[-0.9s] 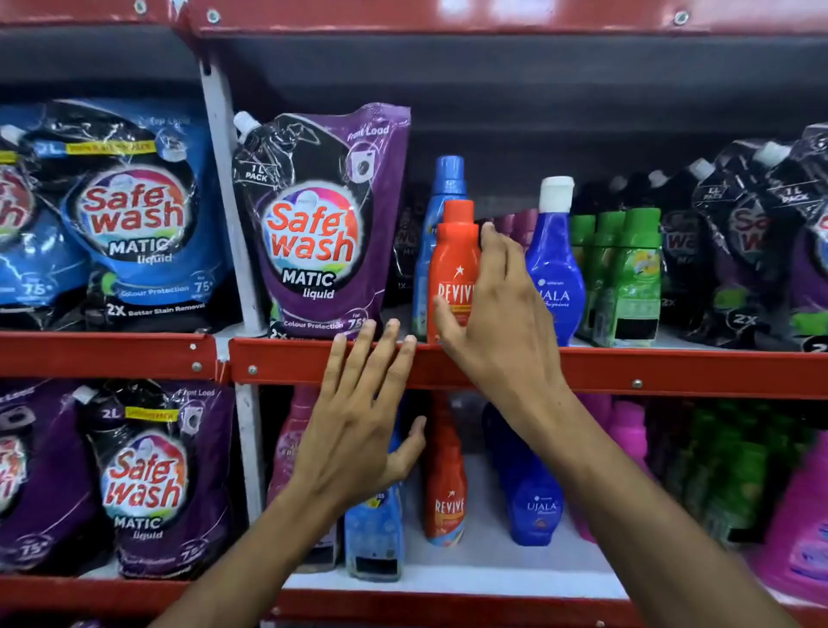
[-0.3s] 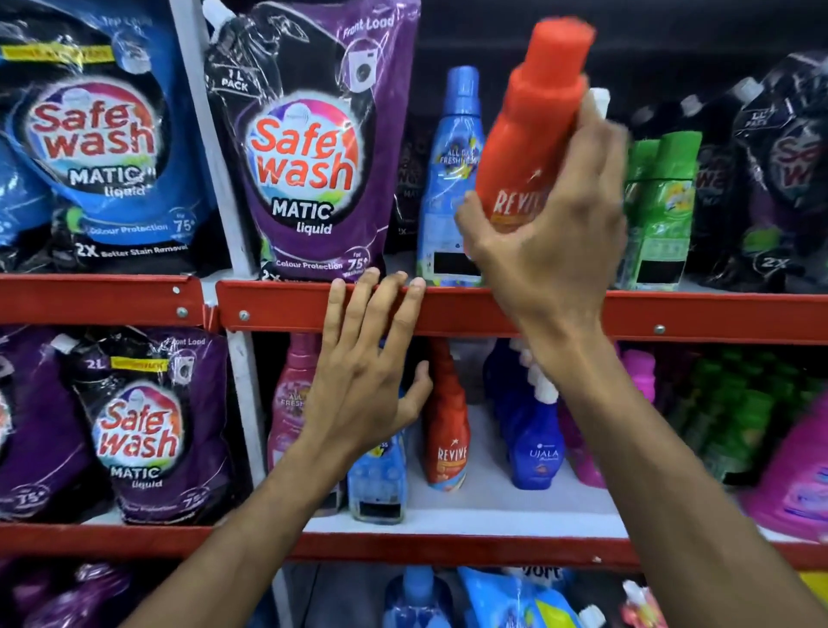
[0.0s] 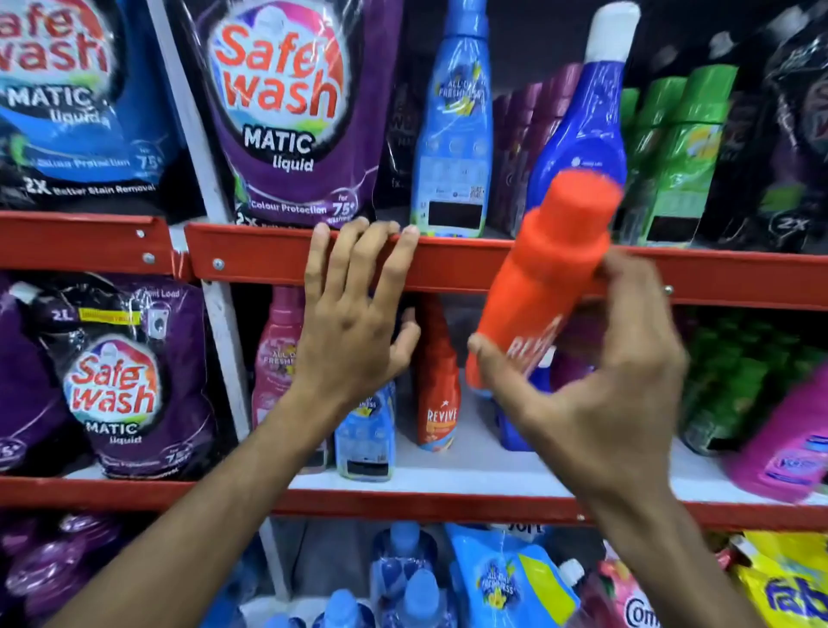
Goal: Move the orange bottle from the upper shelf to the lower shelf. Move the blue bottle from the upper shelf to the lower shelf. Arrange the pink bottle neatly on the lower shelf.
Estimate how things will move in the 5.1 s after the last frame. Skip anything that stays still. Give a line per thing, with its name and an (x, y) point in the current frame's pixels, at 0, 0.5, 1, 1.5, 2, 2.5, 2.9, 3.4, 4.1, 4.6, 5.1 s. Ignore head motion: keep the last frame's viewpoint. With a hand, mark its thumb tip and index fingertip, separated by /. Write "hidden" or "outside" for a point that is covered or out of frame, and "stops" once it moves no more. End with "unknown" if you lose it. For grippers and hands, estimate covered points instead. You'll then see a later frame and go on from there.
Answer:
orange Revive bottle: (541, 285) (441, 420) (447, 430) stops
blue Ujala bottle with white cap: (585, 136) (585, 136) (585, 136) (585, 136) (597, 132) (670, 313) (558, 408) (541, 424) stops
pink Vanish bottle: (792, 443) (792, 443) (792, 443) (792, 443) (792, 443) (792, 443) (792, 443) (792, 443) (792, 443) (796, 415) (644, 410)
left hand: (404, 310)/(402, 224) (390, 313)/(399, 223) (425, 289)/(430, 193) (461, 306)/(456, 212) (482, 305)/(484, 217) (491, 302)/(485, 221) (494, 298)/(478, 222) (515, 312)/(490, 220) (638, 578)/(638, 498) (624, 565)/(619, 487) (592, 563)/(592, 493)
right hand: (482, 336)/(566, 255) (416, 443)/(457, 405) (450, 405)/(495, 368) (546, 213)/(625, 113) (534, 179)/(669, 56) (600, 353)/(717, 279) (520, 441)/(573, 392) (503, 458)/(558, 405) (738, 461)/outside (736, 450)/(816, 451) (604, 450)/(662, 435)

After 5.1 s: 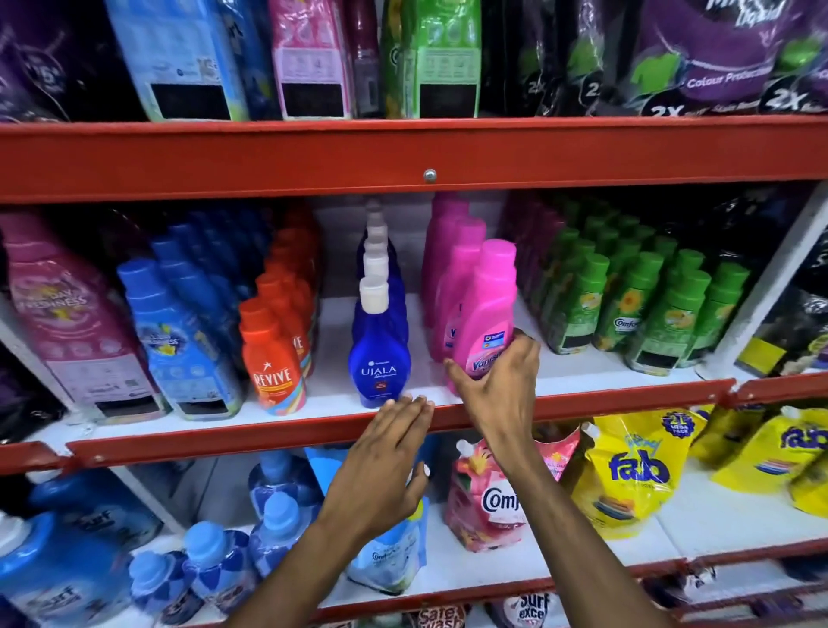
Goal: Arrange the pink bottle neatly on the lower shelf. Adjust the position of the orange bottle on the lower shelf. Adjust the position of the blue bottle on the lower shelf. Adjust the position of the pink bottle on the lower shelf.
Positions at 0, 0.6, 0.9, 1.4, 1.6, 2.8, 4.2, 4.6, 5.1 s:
left hand: (426, 466)/(430, 403) (368, 436)/(377, 416) (242, 405)/(247, 391) (264, 399)/(252, 366) (267, 399)/(258, 372) (266, 399)/(259, 376) (361, 387)/(357, 363) (357, 387)/(343, 358) (467, 381)/(446, 354)
right hand: (444, 360)/(503, 339) (442, 361)/(486, 329) (330, 380)/(328, 353) (305, 396)/(302, 369) (304, 393)/(303, 373) (301, 397)/(304, 373) (407, 381)/(409, 354) (415, 382)/(422, 357) (511, 375)/(506, 345)

